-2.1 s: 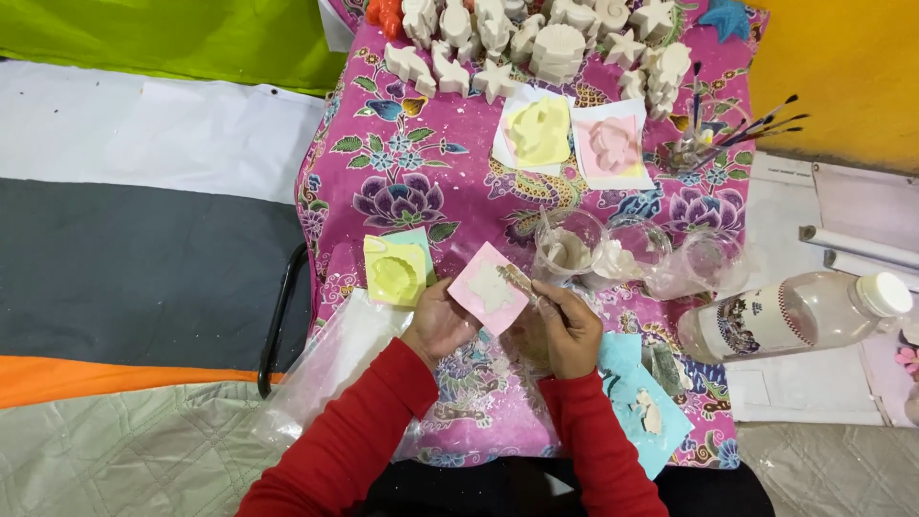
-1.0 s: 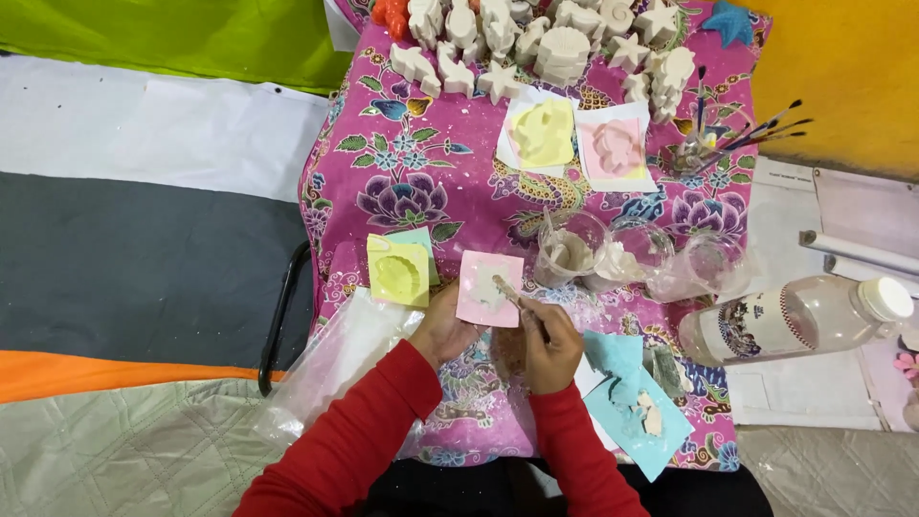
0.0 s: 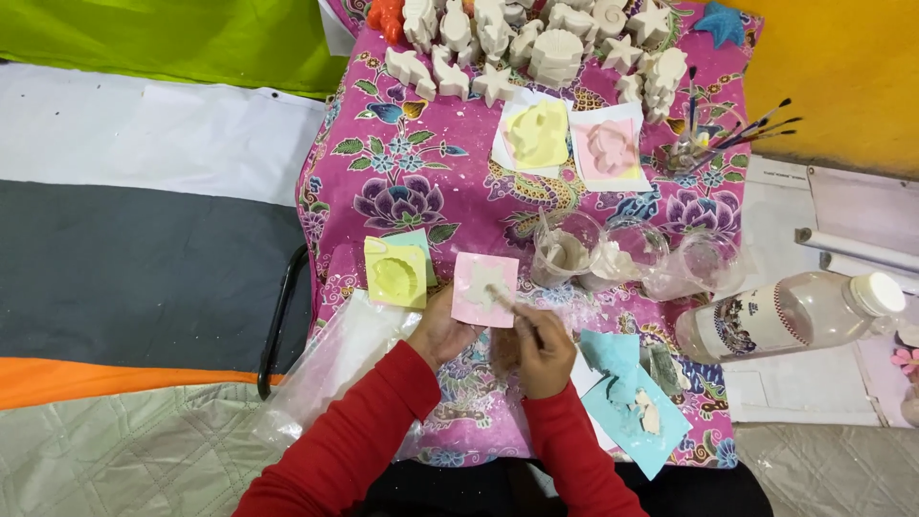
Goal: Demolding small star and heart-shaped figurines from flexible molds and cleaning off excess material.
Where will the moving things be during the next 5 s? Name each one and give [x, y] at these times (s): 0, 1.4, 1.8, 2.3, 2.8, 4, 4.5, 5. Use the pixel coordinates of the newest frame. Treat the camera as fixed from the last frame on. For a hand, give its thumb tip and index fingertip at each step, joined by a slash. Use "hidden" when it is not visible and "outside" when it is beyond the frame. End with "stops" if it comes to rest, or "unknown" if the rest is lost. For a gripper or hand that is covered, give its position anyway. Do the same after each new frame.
right hand: [519, 318]/[515, 310] [534, 317]/[530, 307] [536, 321]/[533, 310] [534, 319]/[532, 307] [526, 321]/[527, 307] [515, 320]/[517, 308] stops

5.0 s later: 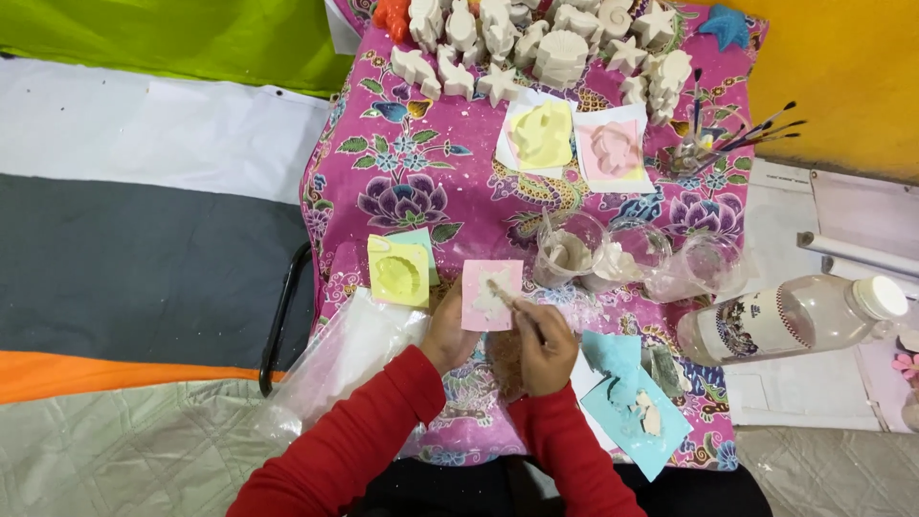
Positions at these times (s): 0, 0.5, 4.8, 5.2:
wooden craft stick: [513, 304] [524, 297] [530, 294] [518, 302]
right hand: [519, 318]/[515, 309] [535, 306]/[529, 296] [533, 306]/[529, 298] [525, 311]/[518, 303]

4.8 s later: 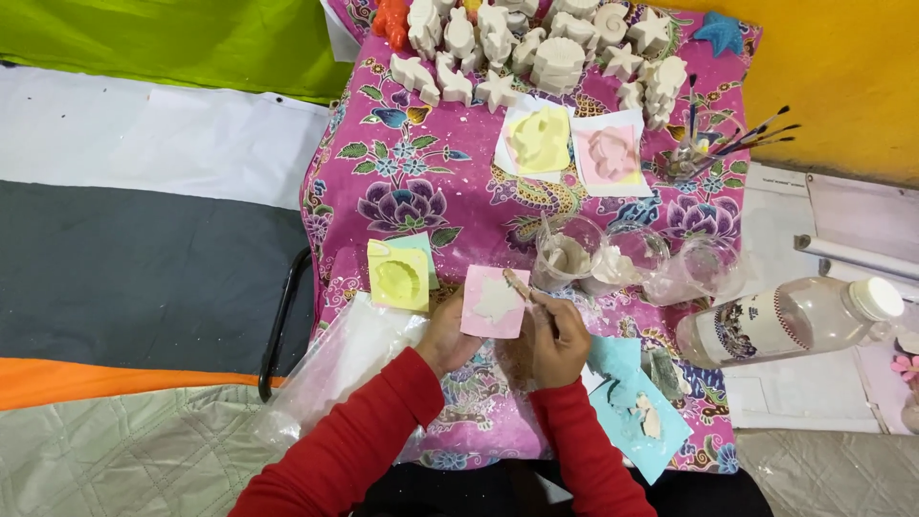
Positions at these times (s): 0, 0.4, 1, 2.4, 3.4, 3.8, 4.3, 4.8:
pink silicone star mold: hidden [492, 301] [486, 296] [493, 303] [487, 295] [488, 294] [529, 326] [542, 320]
white plaster star figurine: hidden [492, 301] [487, 294] [493, 302] [490, 291] [491, 292] [532, 323] [543, 319]
wooden craft stick: [530, 294] [517, 302] [500, 325] [519, 302] [547, 329] [598, 372] [607, 385] [617, 399]
right hand: [533, 306]/[529, 299] [524, 311]/[518, 303] [515, 329]/[505, 320] [529, 311]/[520, 305] [570, 347]/[573, 329] [616, 385]/[617, 371] [565, 324]/[559, 318] [577, 323]/[573, 330]

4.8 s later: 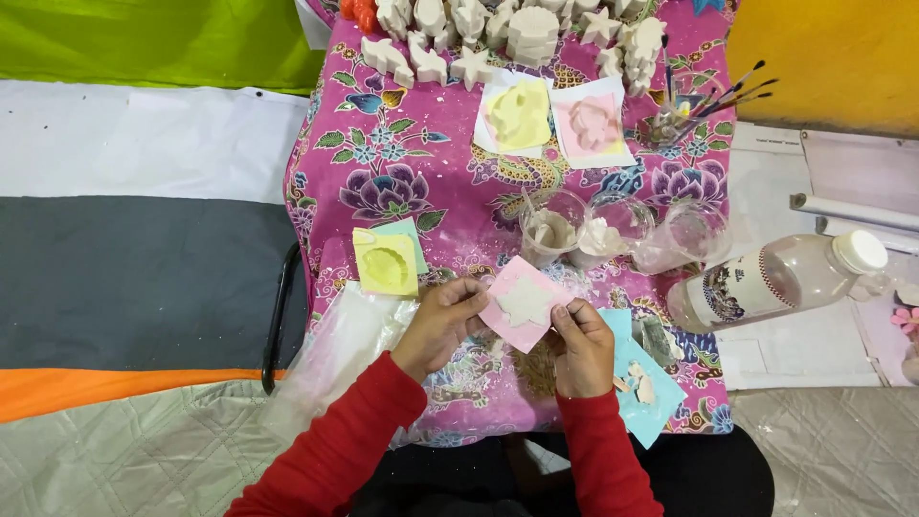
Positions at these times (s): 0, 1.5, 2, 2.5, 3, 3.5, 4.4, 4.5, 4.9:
pink silicone star mold: [523, 303] [497, 295] [497, 297] [498, 298] [496, 297] [495, 297] [490, 313] [487, 309] [485, 303]
white plaster star figurine: [524, 302] [498, 293] [500, 295] [500, 297] [498, 297] [495, 299] [491, 309] [488, 308] [486, 300]
left hand: [489, 294]/[492, 291] [469, 282]/[465, 291] [468, 282]/[464, 292] [466, 281]/[462, 291] [466, 278]/[462, 289] [461, 280]/[460, 289] [477, 296]/[482, 293] [479, 297]/[482, 292] [485, 303]/[477, 286]
right hand: [558, 303]/[554, 311] [531, 291]/[529, 307] [534, 292]/[531, 305] [535, 296]/[530, 307] [536, 298]/[529, 308] [534, 297]/[528, 308] [523, 287]/[522, 298] [526, 284]/[519, 292] [508, 307]/[509, 311]

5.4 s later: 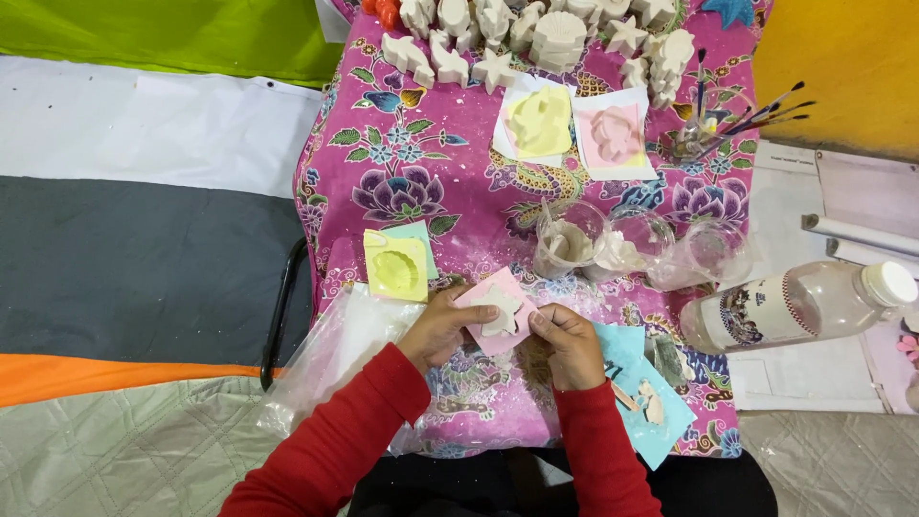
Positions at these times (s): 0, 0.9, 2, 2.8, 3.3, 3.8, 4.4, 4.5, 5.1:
pink silicone star mold: [498, 310] [497, 308] [501, 297] [503, 297] [504, 299] [508, 307] [533, 296] [533, 296] [502, 298]
white plaster star figurine: [498, 310] [494, 306] [521, 305] [532, 308] [539, 309] [564, 332] [518, 322] [511, 319] [460, 286]
left hand: [498, 310]/[491, 296] [481, 298]/[489, 296] [499, 329]/[499, 289] [503, 319]/[489, 312] [494, 309]/[481, 307] [497, 310]/[498, 290] [512, 330]/[522, 292] [509, 328]/[518, 296] [448, 289]/[463, 268]
right hand: [534, 311]/[533, 324] [534, 302]/[527, 316] [522, 306]/[530, 300] [535, 303]/[540, 306] [556, 309]/[543, 304] [575, 333]/[544, 303] [534, 318]/[518, 307] [527, 315]/[510, 305] [509, 309]/[531, 284]

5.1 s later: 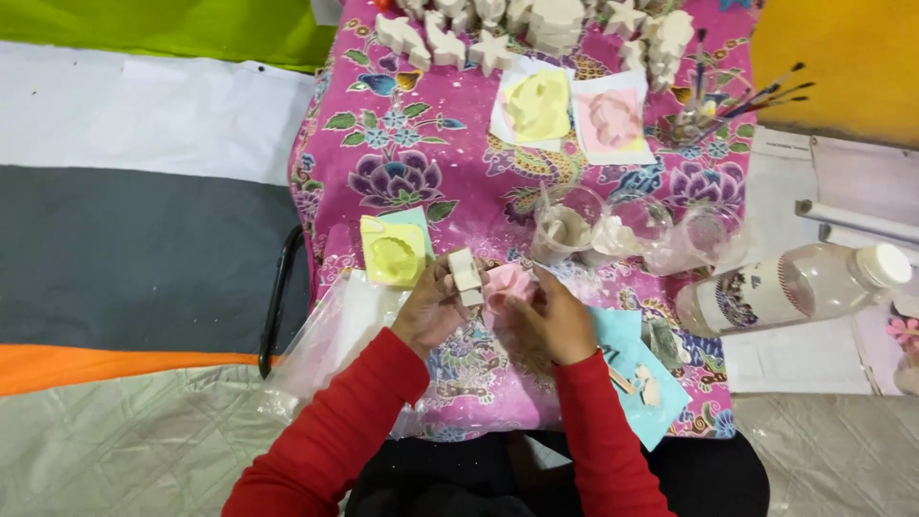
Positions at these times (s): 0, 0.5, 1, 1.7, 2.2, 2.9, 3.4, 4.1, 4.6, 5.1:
pink silicone star mold: [507, 289] [496, 324] [503, 301] [402, 221] [413, 229] stops
white plaster star figurine: [465, 277] [470, 283] [460, 271] [435, 315] [451, 280] [381, 238] [480, 248] [586, 305] [585, 312] [582, 314]
wooden craft stick: [619, 379] [619, 379] [619, 379] [619, 379] [619, 379] [619, 379] [619, 379] [609, 359] [618, 347] [643, 349]
clear plastic bag: [330, 342] [330, 342] [330, 342] [330, 342] [330, 342] [388, 364] [373, 357] [391, 339] stops
small light blue paper piece: [617, 326] [617, 326] [617, 326] [617, 326] [617, 326] [617, 326] [617, 326] [617, 326] [619, 334] [643, 311]
left hand: [453, 280]/[467, 259] [456, 283]/[473, 252] [443, 273]/[458, 242] [413, 326]/[450, 282] [431, 284]/[458, 250] [358, 247]/[383, 215] [462, 250]/[472, 229] [588, 299]/[587, 290] [583, 309]/[582, 296] [571, 314]/[578, 295]
right hand: [513, 300]/[535, 274] [503, 330]/[508, 292] [513, 301]/[521, 288] [417, 241]/[422, 236] [515, 243]/[502, 238] [405, 392]/[398, 357] [437, 363]/[431, 343] [616, 379]/[612, 368] [634, 355]/[632, 353] [644, 366]/[642, 354]

